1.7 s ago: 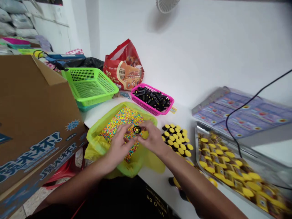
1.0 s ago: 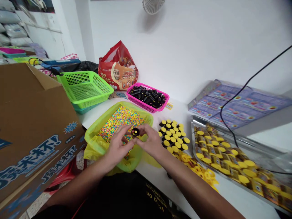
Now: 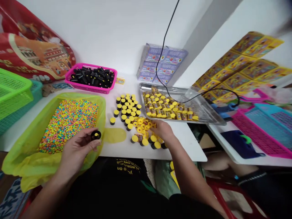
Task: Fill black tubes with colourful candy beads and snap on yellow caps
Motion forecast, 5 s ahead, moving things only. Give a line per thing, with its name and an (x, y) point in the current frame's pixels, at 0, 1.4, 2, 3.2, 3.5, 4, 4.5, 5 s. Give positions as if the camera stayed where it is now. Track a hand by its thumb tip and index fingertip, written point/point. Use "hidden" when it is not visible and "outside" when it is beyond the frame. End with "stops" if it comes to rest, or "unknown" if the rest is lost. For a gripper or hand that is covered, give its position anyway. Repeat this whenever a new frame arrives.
black tube: (95, 136) (102, 139) (100, 140) (102, 136) (103, 139) (101, 146) (110, 134) (117, 125)
yellow flip cap: hidden (107, 137) (104, 137) (102, 133) (103, 136) (101, 141) (111, 131) (118, 123)
left hand: (101, 140)/(97, 129) (104, 146)/(98, 142) (101, 146)/(93, 143) (86, 134)/(88, 142) (87, 134)/(89, 144) (93, 136)/(91, 145) (81, 136)/(83, 146) (82, 135)/(81, 148)
right hand: (153, 128)/(152, 124) (93, 134)/(97, 132) (89, 134)/(96, 138) (89, 136)/(89, 134) (90, 143)/(88, 138) (94, 145)/(88, 142) (117, 126)/(115, 127) (106, 86)/(103, 86)

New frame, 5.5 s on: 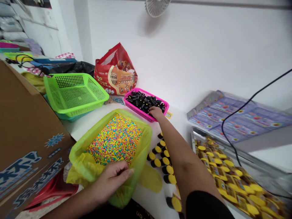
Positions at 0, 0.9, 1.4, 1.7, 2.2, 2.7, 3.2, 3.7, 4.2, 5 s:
black tube: hidden hidden (140, 112) (130, 131) (130, 135) (143, 167) (154, 181) (164, 193) (160, 200) (156, 202)
yellow flip cap: hidden hidden hidden hidden hidden hidden hidden hidden (172, 205) (164, 203)
left hand: (134, 168)/(123, 179) (133, 168)/(123, 179) (136, 182)/(126, 189) (134, 181)/(124, 189) (131, 172)/(120, 181) (150, 180)/(145, 168) (161, 195)/(154, 182) (176, 211)/(165, 193) (172, 212)/(162, 206) (161, 205)/(158, 205)
right hand: (148, 111)/(149, 110) (147, 111)/(148, 110) (136, 114)/(139, 112) (131, 132)/(128, 132) (126, 139)/(126, 134) (134, 175)/(138, 165) (221, 210)/(227, 217) (215, 211)/(218, 210) (168, 210)/(170, 202) (166, 214)/(166, 203)

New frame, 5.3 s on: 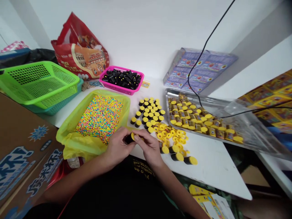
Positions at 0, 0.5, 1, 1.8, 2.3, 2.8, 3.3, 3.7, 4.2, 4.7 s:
black tube: (129, 139) (132, 136) (133, 137) (128, 136) (131, 137) (135, 143) (143, 158) (143, 155) (138, 142) (138, 134)
yellow flip cap: (134, 136) (137, 136) (136, 139) (134, 134) (133, 134) (138, 140) (146, 155) (145, 151) (140, 140) (140, 132)
left hand: (135, 139)/(132, 141) (139, 139)/(139, 132) (135, 135)/(137, 135) (132, 130)/(129, 138) (132, 129)/(129, 137) (138, 137)/(134, 143) (147, 151)/(145, 155) (147, 152)/(144, 153) (144, 142)/(140, 143) (144, 141)/(140, 131)
right hand: (135, 137)/(133, 132) (135, 137)/(134, 128) (137, 132)/(133, 130) (133, 133)/(131, 131) (134, 134)/(131, 130) (146, 144)/(138, 137) (146, 155)/(143, 150) (144, 151)/(144, 149) (167, 136)/(167, 137) (175, 134)/(176, 133)

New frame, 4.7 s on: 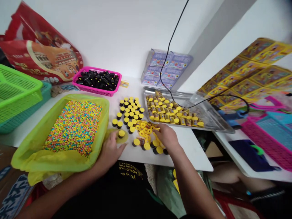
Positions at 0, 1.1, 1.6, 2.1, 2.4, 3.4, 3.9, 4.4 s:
black tube: hidden hidden (84, 110) (81, 113) (85, 127) (73, 132) (66, 139) (71, 137)
yellow flip cap: hidden hidden hidden hidden hidden (161, 133) (141, 138) (111, 143)
left hand: (125, 142)/(121, 133) (56, 122)/(55, 123) (49, 124)/(54, 128) (64, 126)/(65, 124) (88, 131)/(86, 120) (79, 136)/(73, 132) (72, 141)/(69, 133) (78, 141)/(73, 135)
right hand: (154, 130)/(154, 128) (103, 87)/(106, 85) (86, 111)/(84, 112) (80, 117)/(80, 112) (87, 130)/(83, 125) (159, 136)/(160, 138) (137, 139)/(137, 134) (108, 143)/(112, 137)

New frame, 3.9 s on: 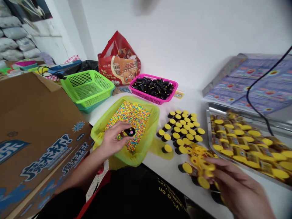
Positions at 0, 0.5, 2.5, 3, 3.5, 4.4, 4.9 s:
black tube: (130, 132) (130, 132) hidden hidden (157, 144) (149, 144) (153, 149)
yellow flip cap: (209, 168) (166, 155) (151, 145) (157, 144) (163, 144) (151, 140) (155, 146)
left hand: (133, 135)/(133, 128) (135, 138)/(131, 130) (150, 143)/(147, 144) unknown
right hand: (201, 166)/(200, 160) (164, 153)/(166, 148) (153, 138)/(150, 141) unknown

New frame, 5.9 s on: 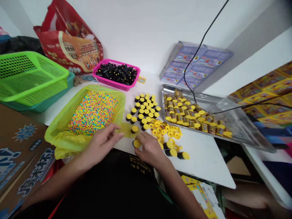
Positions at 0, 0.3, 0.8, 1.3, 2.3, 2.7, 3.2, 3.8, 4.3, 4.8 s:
black tube: hidden hidden hidden (106, 79) (100, 103) (102, 118) (130, 135) (125, 137) (121, 136) (114, 130)
yellow flip cap: hidden hidden hidden hidden hidden hidden hidden (166, 126) (126, 133) (119, 129)
left hand: (122, 134)/(122, 132) (101, 117)/(98, 121) (98, 117)/(94, 121) (76, 106)/(77, 114) (78, 109)/(77, 117) (103, 123)/(105, 116) (134, 140)/(132, 136) (132, 140)/(130, 137) (127, 141)/(124, 137) (118, 134)/(118, 126)
right hand: (137, 146)/(135, 143) (136, 142)/(136, 138) (114, 81)/(115, 81) (104, 82)/(104, 80) (100, 107)/(100, 105) (99, 122)/(101, 118) (166, 132)/(167, 131) (166, 124)/(165, 123) (124, 129)/(126, 128) (118, 126)/(118, 125)

